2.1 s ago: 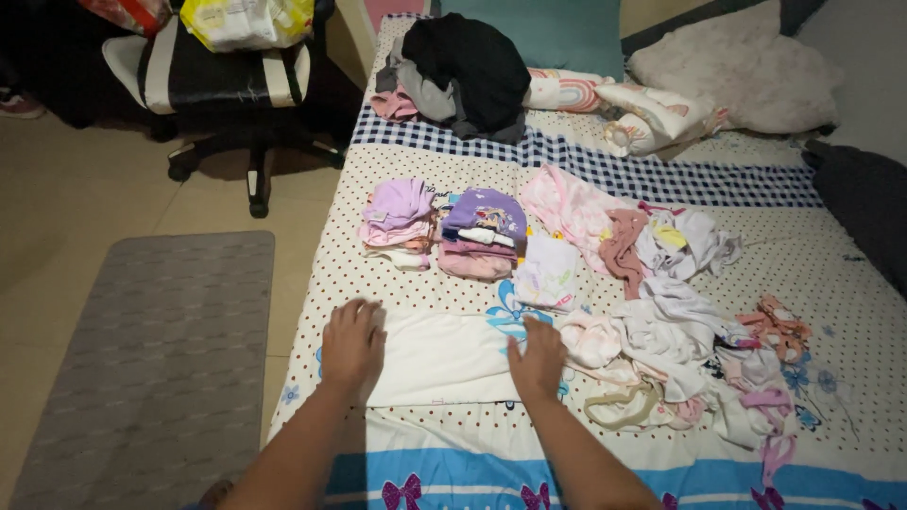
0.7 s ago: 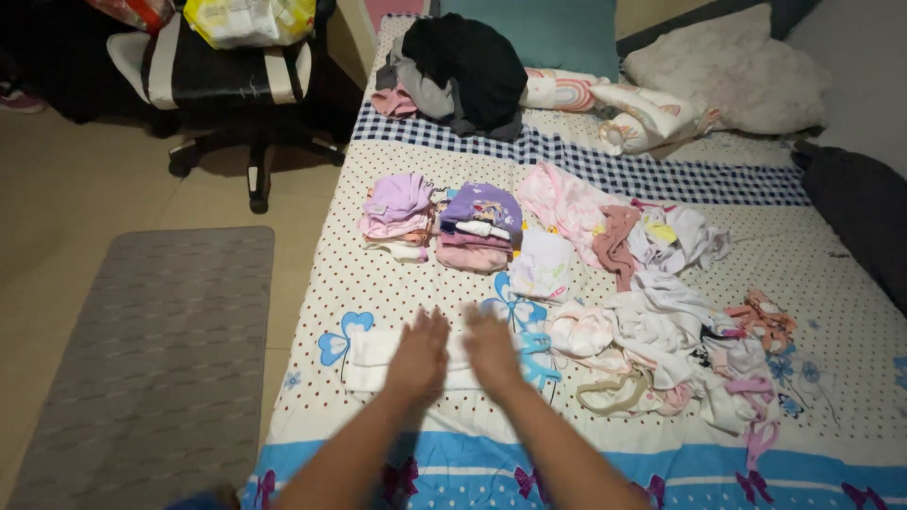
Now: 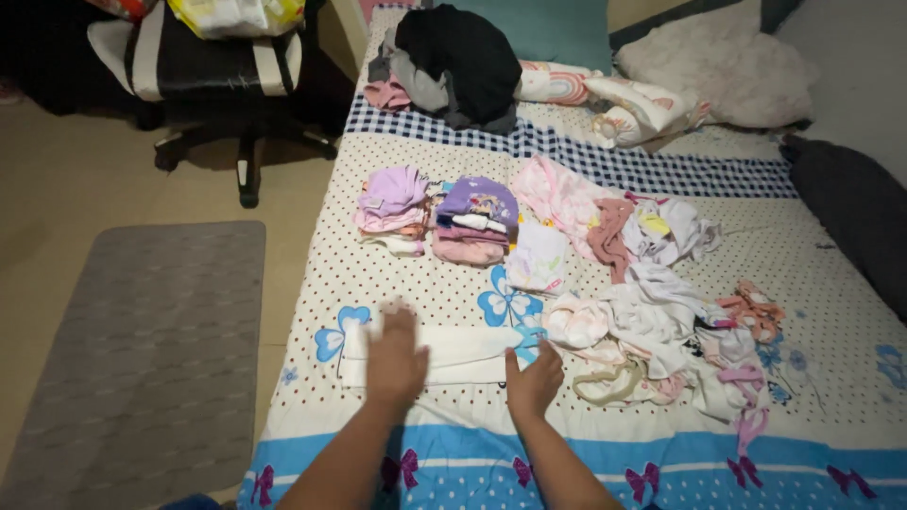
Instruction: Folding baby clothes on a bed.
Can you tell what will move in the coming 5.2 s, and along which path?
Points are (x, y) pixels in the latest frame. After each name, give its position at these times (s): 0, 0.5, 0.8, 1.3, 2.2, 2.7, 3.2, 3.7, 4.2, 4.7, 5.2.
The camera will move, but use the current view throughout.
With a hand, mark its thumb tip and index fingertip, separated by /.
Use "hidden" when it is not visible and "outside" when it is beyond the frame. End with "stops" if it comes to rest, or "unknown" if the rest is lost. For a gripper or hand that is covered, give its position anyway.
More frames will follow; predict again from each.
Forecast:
white baby top with blue trim and cartoon print: (451, 356) (433, 358) (438, 355) (383, 341) (399, 360) (403, 356) (402, 365) (419, 363) (480, 339) (562, 229) (542, 248)
left hand: (423, 352)/(404, 315) (478, 390)/(473, 348) (490, 388)/(475, 338) (360, 316)/(391, 322) (417, 365)/(409, 329) (400, 361)/(400, 328) (398, 367)/(398, 333) (398, 373)/(396, 333) (432, 357)/(398, 314) (458, 391)/(422, 325) (459, 393)/(424, 324)
right hand: (507, 353)/(540, 342) (503, 340)/(513, 349) (515, 329)/(524, 334) (391, 340)/(396, 324) (411, 375)/(413, 338) (408, 375)/(412, 336) (405, 379)/(409, 340) (421, 341)/(424, 342) (514, 344)/(507, 338) (583, 242)/(577, 232) (560, 287)/(561, 287)

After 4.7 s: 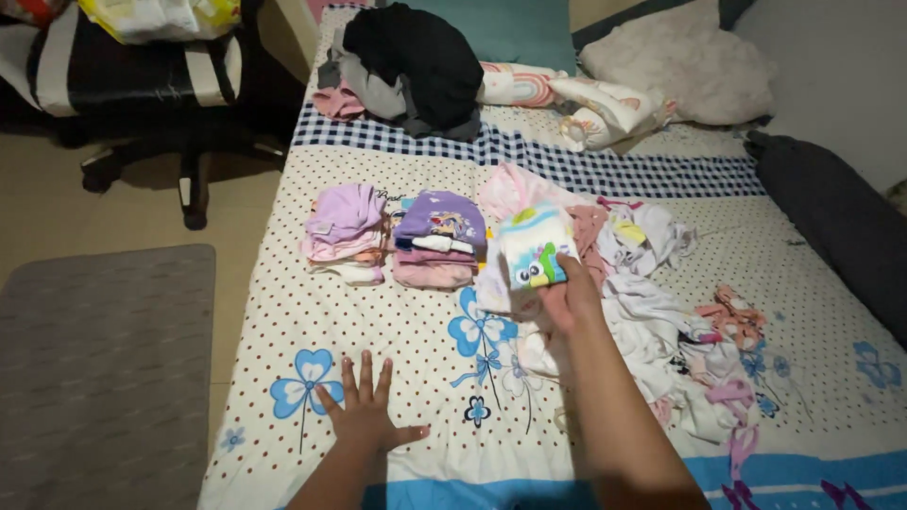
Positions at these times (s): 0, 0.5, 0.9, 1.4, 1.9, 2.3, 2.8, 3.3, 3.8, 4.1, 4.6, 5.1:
white baby top with blue trim and cartoon print: (536, 249) (514, 267) (518, 288) stops
white baby pants with pink cuffs: (645, 299) (645, 299) (645, 299) (712, 320) (602, 326) (489, 335) (476, 335) (478, 352) (595, 420) outside (514, 394) (487, 339)
left hand: (429, 435)/(386, 359) (431, 436)/(389, 358) (433, 436)/(389, 360) (433, 437)/(391, 359) (540, 292)/(532, 205) (415, 298)/(402, 254) (434, 216)/(413, 230) (440, 234)/(435, 205) (371, 298)/(386, 263) (695, 343)/(754, 313) (573, 223)/(554, 186) (474, 316)/(460, 277)
right hand: (560, 256)/(553, 245) (538, 303)/(539, 302) (633, 323)/(654, 290) (690, 276)/(730, 266) (639, 245)/(638, 218) (592, 264)/(583, 251) (608, 240)/(576, 226) (602, 226)/(609, 235) (752, 261)/(730, 240) (664, 266)/(711, 286) (617, 167)/(565, 168) (490, 134)/(491, 78)

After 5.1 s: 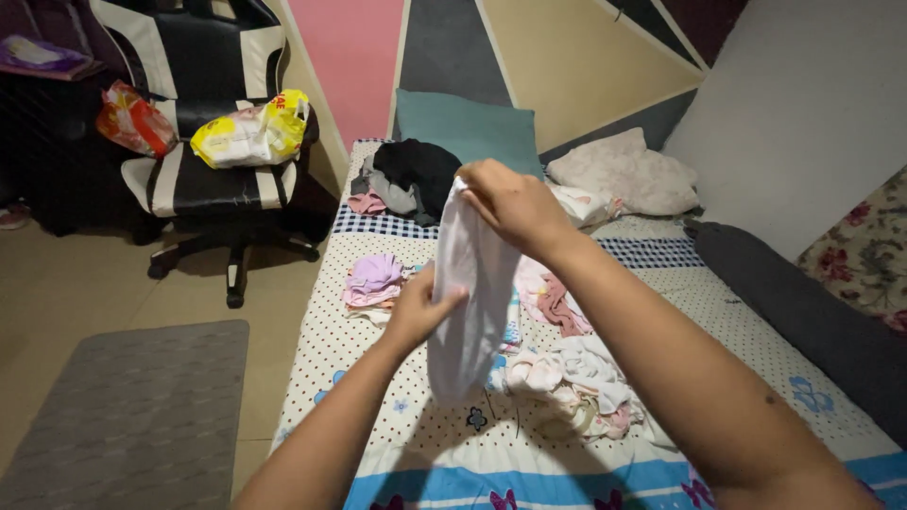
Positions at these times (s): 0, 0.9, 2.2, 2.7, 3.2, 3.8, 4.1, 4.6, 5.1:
white baby pants with pink cuffs: (472, 290) (483, 296) (432, 411) (442, 409) (441, 411) (441, 412) (440, 413) (439, 412) (430, 412)
left hand: (466, 291)/(459, 277) (388, 342)/(390, 331) (388, 407)/(390, 379) (418, 413)/(415, 380) (417, 418)/(412, 386) (414, 414)/(410, 382) (414, 415)/(411, 384) (413, 416)/(410, 384) (367, 405)/(348, 404)
right hand: (466, 191)/(466, 173) (592, 208)/(592, 213) (474, 418)/(474, 387) (471, 419)/(479, 389) (471, 420)/(475, 390) stops

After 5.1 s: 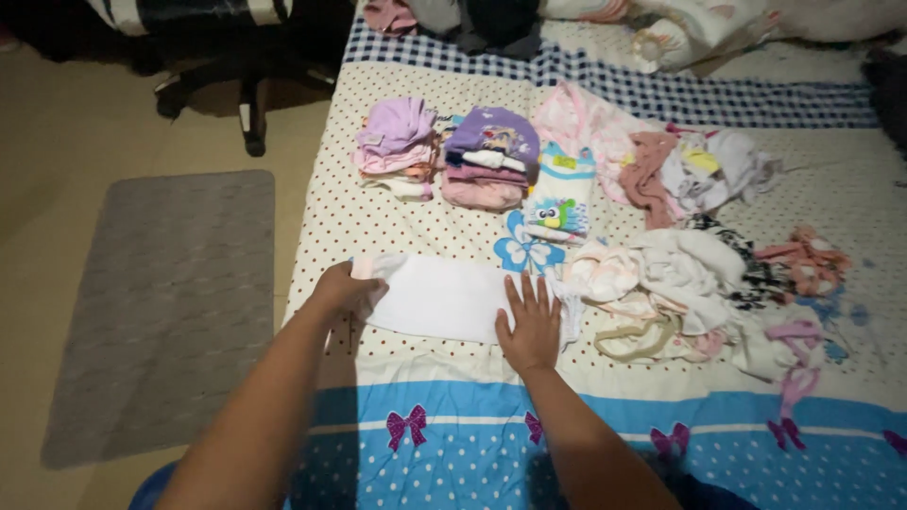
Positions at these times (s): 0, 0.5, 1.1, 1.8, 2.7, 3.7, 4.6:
white baby pants with pink cuffs: (456, 299) (528, 314) (515, 311) (504, 299) (434, 287) (420, 232) (412, 225)
left hand: (382, 285)/(362, 280) (464, 288)/(443, 274) (468, 321)/(466, 283) (442, 273)/(437, 269) (443, 279)/(436, 273) (383, 270)/(361, 231) (384, 273)/(380, 232)
right hand: (500, 312)/(509, 276) (483, 272)/(476, 272) (468, 322)/(484, 282) (560, 299)/(584, 286) (445, 285)/(439, 261) (440, 230)/(450, 216) (397, 155)/(392, 117)

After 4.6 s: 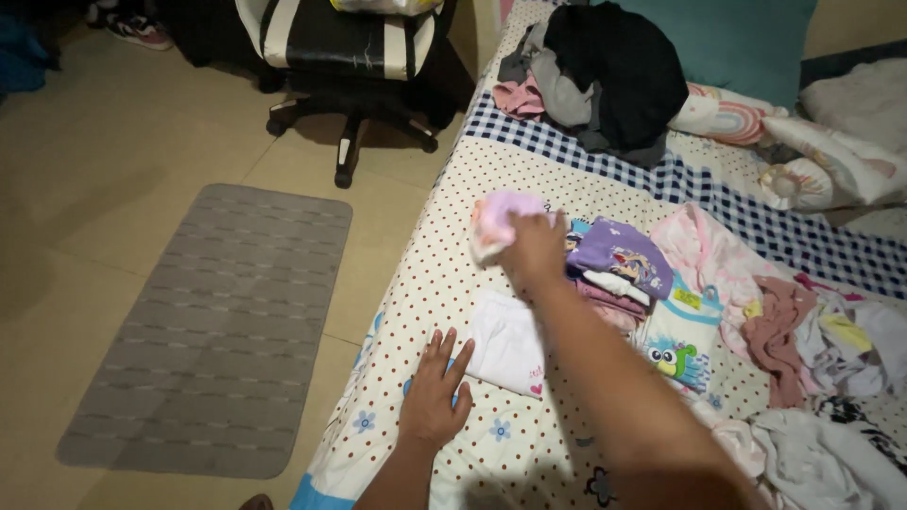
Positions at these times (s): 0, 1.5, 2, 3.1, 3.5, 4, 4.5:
white baby pants with pink cuffs: (507, 341) (518, 230) hidden hidden hidden hidden hidden
stack of folded clothes with lilac top piece: (506, 227) (524, 179) (518, 235) (511, 246) stops
dusty pink baby garment: (777, 334) (777, 334) (777, 334) (777, 334) (792, 342) (791, 340) (804, 421)
left hand: (463, 387)/(471, 340) (463, 388)/(466, 340) (462, 392)/(466, 343) (576, 506)/(596, 436) (580, 467)/(596, 420) (579, 477)/(594, 413) (578, 463)/(591, 407)
right hand: (503, 253)/(508, 215) (534, 218)/(546, 197) (488, 290)/(512, 226) (747, 446)/(796, 414) (782, 408)/(795, 389) (809, 378)/(810, 366) (831, 441)/(861, 375)

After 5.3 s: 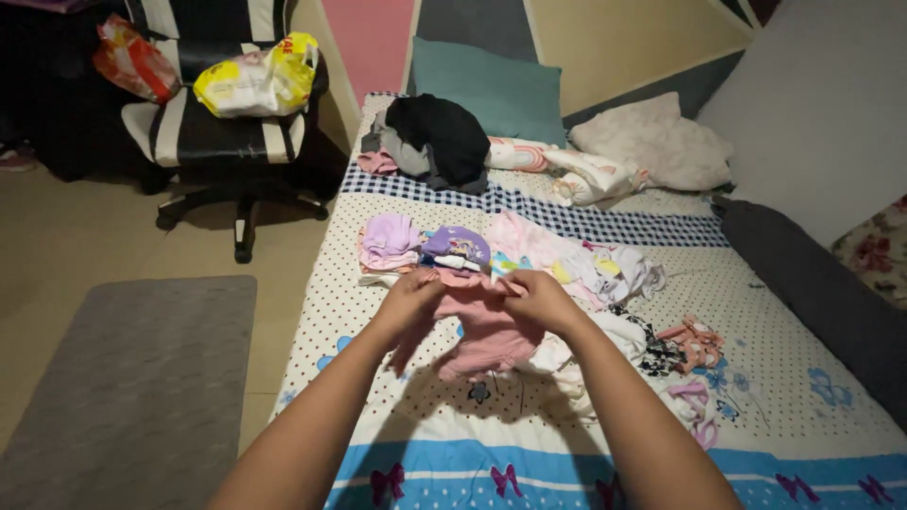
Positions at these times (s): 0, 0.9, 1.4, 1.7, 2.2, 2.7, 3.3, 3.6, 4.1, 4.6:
dusty pink baby garment: (479, 323) (449, 372) (446, 356) (445, 345) (456, 344) (513, 272) (553, 287) (561, 270) stops
pale pink and white baby garment: (547, 354) (547, 354) (547, 354) (547, 354) (547, 354) (547, 354) (547, 354) (529, 350) (559, 326) (514, 286)
left hand: (444, 288)/(445, 292) (423, 412)/(428, 397) (434, 374)/(427, 355) (434, 337)/(428, 331) (430, 347)/(424, 338) (438, 323)/(424, 294) (457, 396)/(457, 341) (453, 398)/(454, 342) (459, 373)/(452, 342) (509, 298)/(507, 276)
right hand: (502, 303)/(500, 291) (491, 405)/(484, 381) (485, 377)/(485, 381) (458, 382)/(471, 361) (473, 370)/(482, 351) (499, 283)/(481, 292) (550, 333)/(544, 325) (528, 357)/(549, 328) (562, 332)/(577, 315) (529, 272)/(523, 272)

